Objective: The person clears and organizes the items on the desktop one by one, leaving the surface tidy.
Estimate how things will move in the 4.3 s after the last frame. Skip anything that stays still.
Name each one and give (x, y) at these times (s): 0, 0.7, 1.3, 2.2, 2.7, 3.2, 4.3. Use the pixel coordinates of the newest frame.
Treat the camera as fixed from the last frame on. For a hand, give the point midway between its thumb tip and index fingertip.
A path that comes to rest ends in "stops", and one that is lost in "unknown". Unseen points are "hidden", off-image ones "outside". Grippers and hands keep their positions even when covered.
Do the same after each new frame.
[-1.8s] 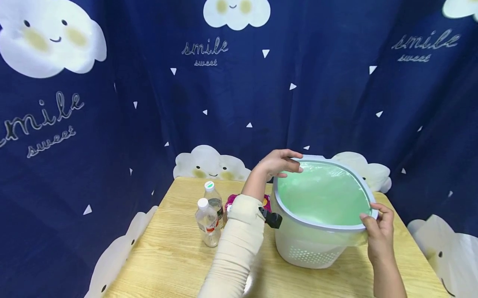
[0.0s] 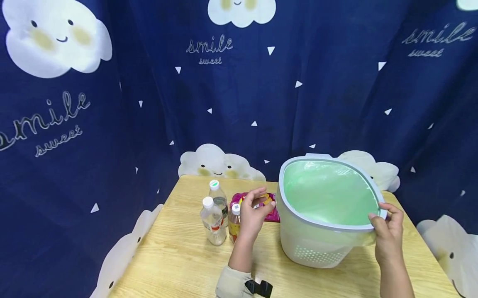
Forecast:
left hand: (273, 195) (269, 210) (268, 216) (263, 221) (261, 225) (258, 222) (256, 223)

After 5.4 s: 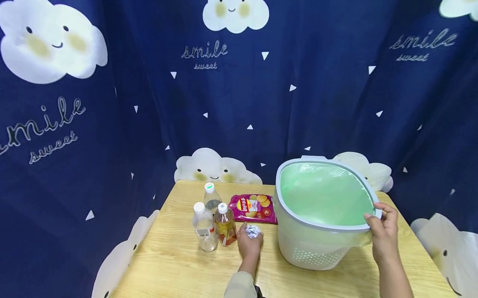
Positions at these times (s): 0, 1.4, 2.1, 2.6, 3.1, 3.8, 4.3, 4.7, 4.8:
crumpled white paper ball: (252, 231) (261, 232) (258, 226) (258, 221) (261, 214) (262, 199) (265, 188) (269, 180) (270, 177)
left hand: (256, 229) (265, 230) (262, 223) (261, 218) (264, 210) (264, 195) (268, 184) (272, 177) (273, 175)

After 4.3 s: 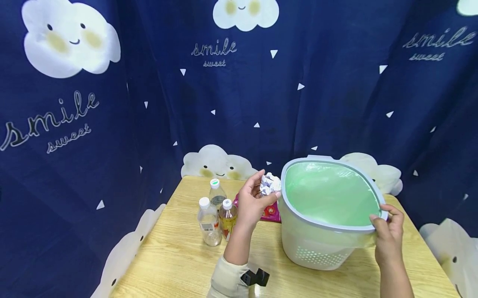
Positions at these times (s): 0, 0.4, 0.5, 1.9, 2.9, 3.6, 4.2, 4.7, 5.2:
crumpled white paper ball: (270, 185) (274, 177) (275, 174) (291, 159) (309, 150) (314, 160) (319, 171) (319, 182) hidden
left hand: (273, 181) (278, 175) (278, 173) (294, 160) (312, 151) (319, 160) (324, 170) (323, 169) (318, 163)

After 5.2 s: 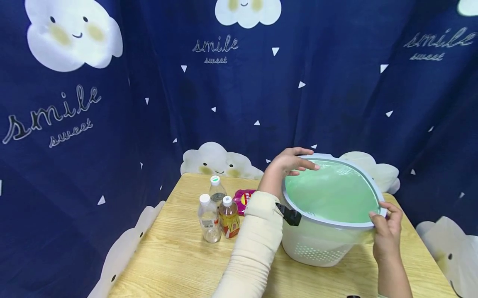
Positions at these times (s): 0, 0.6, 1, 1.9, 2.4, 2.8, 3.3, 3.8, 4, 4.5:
left hand: (318, 161) (312, 169) (308, 178) (288, 194) (271, 198) (259, 206) (242, 216) (223, 214) (215, 214) (206, 211)

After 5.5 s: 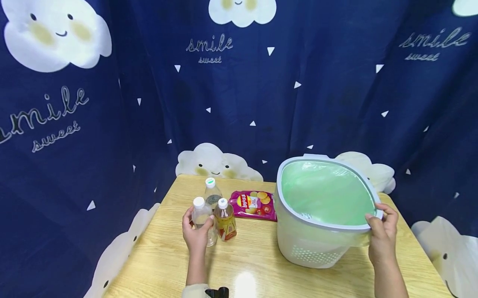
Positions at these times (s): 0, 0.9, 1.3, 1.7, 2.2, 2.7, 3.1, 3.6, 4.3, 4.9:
empty clear plastic bottle with white cap and red-and-white label: (204, 222) (201, 220) (201, 216) (198, 206) (195, 194) (197, 188) (205, 181) (221, 175) (238, 164) (256, 153)
left hand: (205, 212) (202, 209) (200, 205) (197, 197) (194, 185) (195, 177) (201, 170) (218, 162) (232, 150) (254, 139)

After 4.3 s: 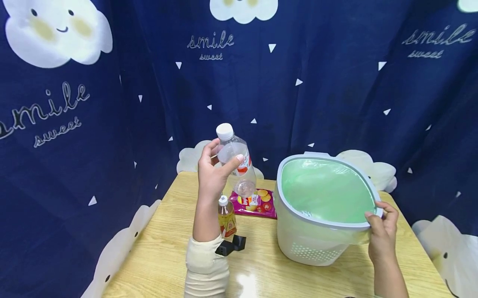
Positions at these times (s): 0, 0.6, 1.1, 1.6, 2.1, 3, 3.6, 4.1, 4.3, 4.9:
empty clear plastic bottle with white cap and red-and-white label: (237, 161) (256, 150) (277, 144) (294, 150) (310, 158) (326, 160) (321, 169) (326, 171) (328, 172) (331, 218)
left hand: (232, 147) (254, 136) (274, 128) (293, 132) (310, 138) (328, 141) (330, 151) (336, 156) (339, 158) (334, 154)

